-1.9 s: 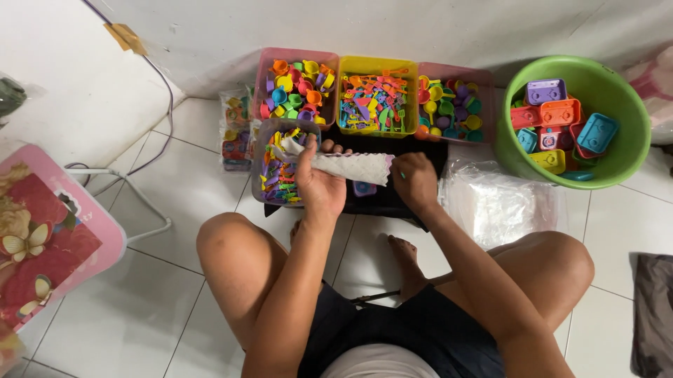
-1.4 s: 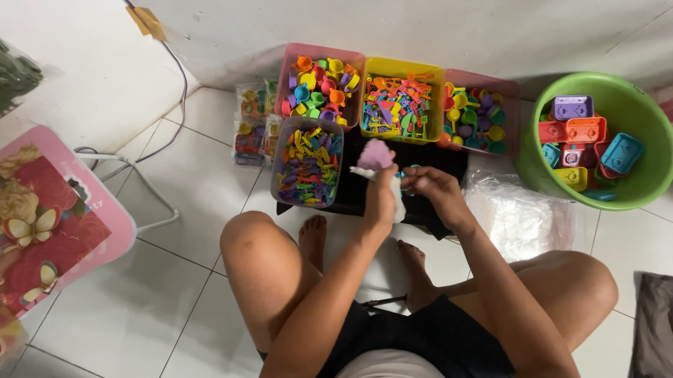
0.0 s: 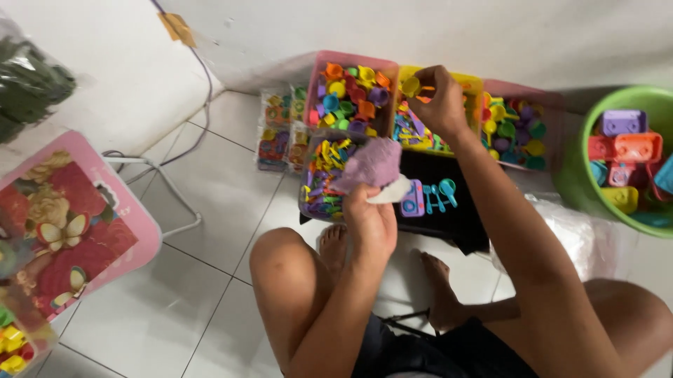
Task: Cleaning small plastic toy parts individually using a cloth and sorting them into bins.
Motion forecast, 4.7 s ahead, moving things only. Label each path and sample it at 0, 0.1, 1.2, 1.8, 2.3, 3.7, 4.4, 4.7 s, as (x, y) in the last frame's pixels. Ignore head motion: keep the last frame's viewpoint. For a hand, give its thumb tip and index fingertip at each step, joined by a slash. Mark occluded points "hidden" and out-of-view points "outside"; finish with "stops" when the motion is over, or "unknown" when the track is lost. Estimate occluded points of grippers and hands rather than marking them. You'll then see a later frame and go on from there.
purple and white cloth: (373, 170) (376, 166) (495, 179) (484, 191) (481, 183) (482, 196) (486, 202) (483, 207)
yellow toy cup: (411, 85) (436, 110) (542, 176) (512, 185) (490, 189) (482, 179) (485, 189) (490, 171)
left hand: (372, 191)/(374, 170) (383, 185)/(379, 166) (490, 160)/(486, 158) (482, 173)/(480, 166) (474, 161)/(480, 165) (466, 183)/(466, 167) (479, 177)/(473, 177) (489, 178)/(469, 149)
right hand: (412, 99)/(418, 79) (432, 125)/(438, 97) (506, 178)/(529, 159) (495, 193)/(512, 167) (472, 204)/(485, 167) (477, 197)/(490, 197) (495, 198)/(508, 200) (526, 184)/(510, 180)

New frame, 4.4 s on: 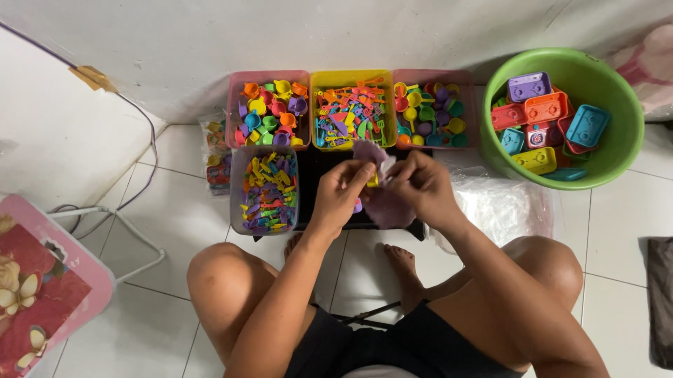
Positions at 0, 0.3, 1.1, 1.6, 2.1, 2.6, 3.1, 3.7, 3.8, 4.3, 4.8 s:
purple and white cloth: (386, 191) (383, 196) (376, 205) (389, 196) (387, 193) (390, 203) (393, 201) (386, 196) (386, 196) (387, 203) (382, 202)
yellow toy cup: (372, 180) (366, 162) (372, 177) (374, 178) (378, 172) (382, 176) (382, 182) (379, 175) (378, 175) (373, 181) (371, 177)
left hand: (371, 168)/(372, 170) (373, 168)/(357, 144) (370, 171)/(373, 177) (391, 185)/(382, 168) (388, 183)/(379, 156) (377, 190)/(387, 162) (376, 195)/(389, 168) (382, 187)/(384, 162) (384, 185)/(381, 161) (391, 185)/(381, 164) (383, 179)/(371, 167)
right hand: (394, 185)/(404, 185) (415, 167)/(401, 166) (386, 171)/(383, 165) (390, 170)/(391, 163) (399, 164)/(390, 165) (401, 165)/(394, 166) (394, 166)/(394, 172) (392, 168)/(386, 167) (390, 170)/(385, 167) (388, 172)/(383, 172) (385, 176)/(380, 172)

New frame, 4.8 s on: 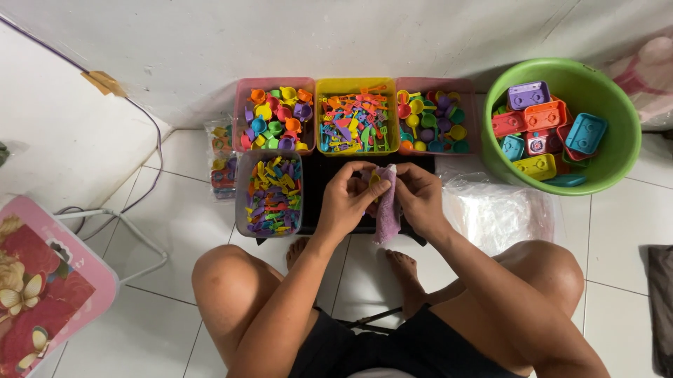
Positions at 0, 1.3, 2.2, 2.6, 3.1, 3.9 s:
purple and white cloth: (386, 205) (378, 205) (376, 197) (385, 190) (382, 193) (382, 195)
left hand: (388, 181)/(375, 170) (370, 182)/(377, 172) (368, 179)/(360, 159) (365, 175)/(368, 166) (367, 176)/(372, 165) (379, 181)/(380, 175)
right hand: (389, 179)/(384, 175) (383, 194)/(379, 182) (379, 188)/(376, 183) (393, 176)/(386, 175) (391, 182)/(390, 184) (391, 176)/(390, 173)

